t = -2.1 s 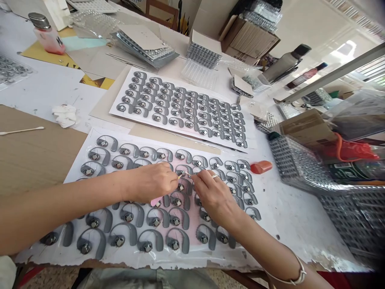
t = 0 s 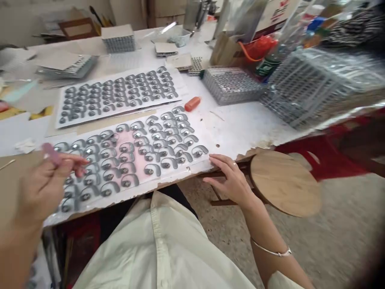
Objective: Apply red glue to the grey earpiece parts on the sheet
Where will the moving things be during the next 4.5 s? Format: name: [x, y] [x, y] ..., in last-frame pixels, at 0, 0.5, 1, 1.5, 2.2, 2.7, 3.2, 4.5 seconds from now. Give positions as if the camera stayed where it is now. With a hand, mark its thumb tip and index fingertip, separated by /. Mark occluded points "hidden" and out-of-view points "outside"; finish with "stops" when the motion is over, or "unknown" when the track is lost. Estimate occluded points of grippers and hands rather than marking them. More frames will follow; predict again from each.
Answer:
pink tweezers: hidden [167, 194] [168, 192] [168, 192] [166, 183] [168, 182] [168, 180] [132, 192]
right hand: [207, 174]/[210, 157] [207, 166]/[206, 160] [210, 158]/[211, 150] [217, 161]/[208, 161] [205, 159]/[209, 162] [203, 156]/[210, 159] [216, 158]/[215, 154] [181, 183]/[160, 177]

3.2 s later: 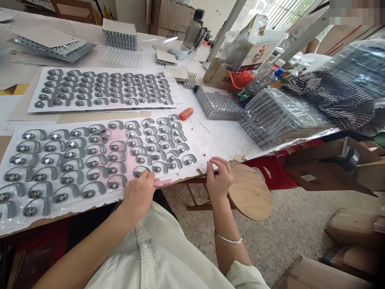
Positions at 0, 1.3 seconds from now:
pink tweezers: [159, 183] [120, 193]
left hand: [154, 180]/[150, 184] [115, 196]/[117, 192]
right hand: [205, 165]/[205, 162] [171, 187]/[152, 179]

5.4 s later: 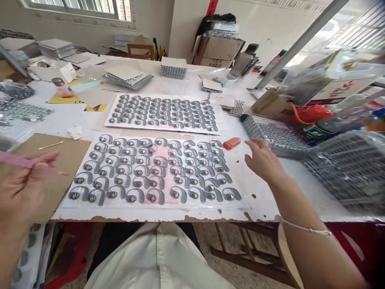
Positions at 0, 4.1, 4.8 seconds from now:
pink tweezers: hidden [74, 160] [177, 196]
red glue bottle: [232, 143] [263, 136] [267, 135]
right hand: [251, 150]/[248, 141] [273, 132]/[262, 136] [275, 132]/[265, 137]

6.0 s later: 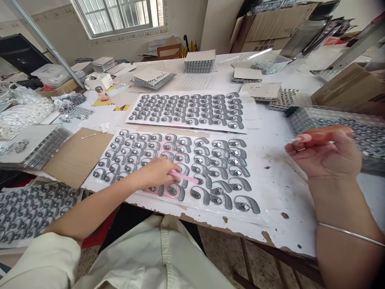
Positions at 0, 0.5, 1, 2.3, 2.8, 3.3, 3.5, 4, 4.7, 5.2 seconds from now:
pink tweezers: [182, 177] [185, 169] [187, 138] [209, 136] [208, 146] [210, 156] [209, 156] [205, 163] [206, 175] [205, 178]
red glue bottle: [323, 135] [323, 135] hidden [337, 135] stops
left hand: [174, 176]/[177, 178] [177, 173]/[178, 172] [182, 143]/[181, 142] [202, 144]/[198, 142] [202, 155]/[197, 153] [204, 162]/[199, 159] [203, 164]/[197, 162] [201, 169]/[194, 169] [201, 180]/[198, 179] [196, 181]/[195, 181]

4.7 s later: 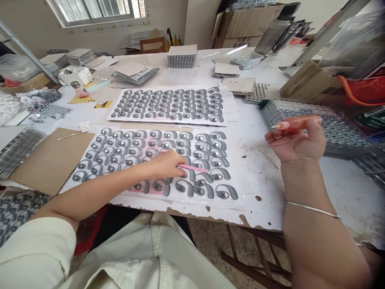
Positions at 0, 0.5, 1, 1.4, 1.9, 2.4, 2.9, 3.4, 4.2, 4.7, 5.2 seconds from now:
pink tweezers: [190, 168] [189, 171] [187, 192] [211, 180] [210, 177] [230, 179] [227, 162] [224, 141] [226, 132] [182, 86] [180, 147]
red glue bottle: [297, 124] [298, 125] [300, 123] [304, 123] [306, 122] [310, 121] [309, 124] [310, 120] [313, 123] [290, 124] [281, 129]
left hand: [185, 173]/[183, 173] [180, 175]/[180, 174] [182, 193]/[182, 191] [205, 186]/[196, 184] [202, 180]/[196, 182] [219, 179]/[216, 180] [219, 166]/[216, 168] [218, 149]/[214, 152] [217, 139]/[214, 138] [181, 99]/[185, 104] [173, 152]/[171, 156]
right hand: [313, 118]/[291, 127] [316, 116]/[291, 124] [314, 117]/[292, 123] [319, 117]/[298, 121] [322, 117]/[301, 122] [325, 116]/[306, 121] [324, 117]/[305, 122] [327, 115]/[306, 123] [331, 118]/[309, 121] [300, 120]/[285, 126] [289, 123]/[285, 132]

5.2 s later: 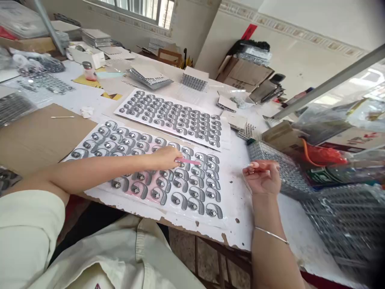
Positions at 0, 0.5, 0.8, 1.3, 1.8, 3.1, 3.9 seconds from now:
pink tweezers: [185, 161] [184, 185] [184, 200] [179, 210] [177, 214] [185, 180] [186, 169]
red glue bottle: [263, 166] [265, 165] [267, 165] [270, 165] [270, 165] [271, 165] [275, 165]
left hand: [178, 163]/[175, 167] [176, 184]/[175, 185] [177, 195]/[178, 193] [174, 200]/[175, 197] [176, 197]/[175, 196] [176, 176]/[179, 171] [177, 164]/[179, 162]
right hand: [271, 163]/[266, 169] [272, 165]/[262, 167] [274, 164]/[263, 167] [277, 164]/[266, 166] [277, 165]/[265, 166] [280, 166]/[267, 167] [284, 166]/[270, 167]

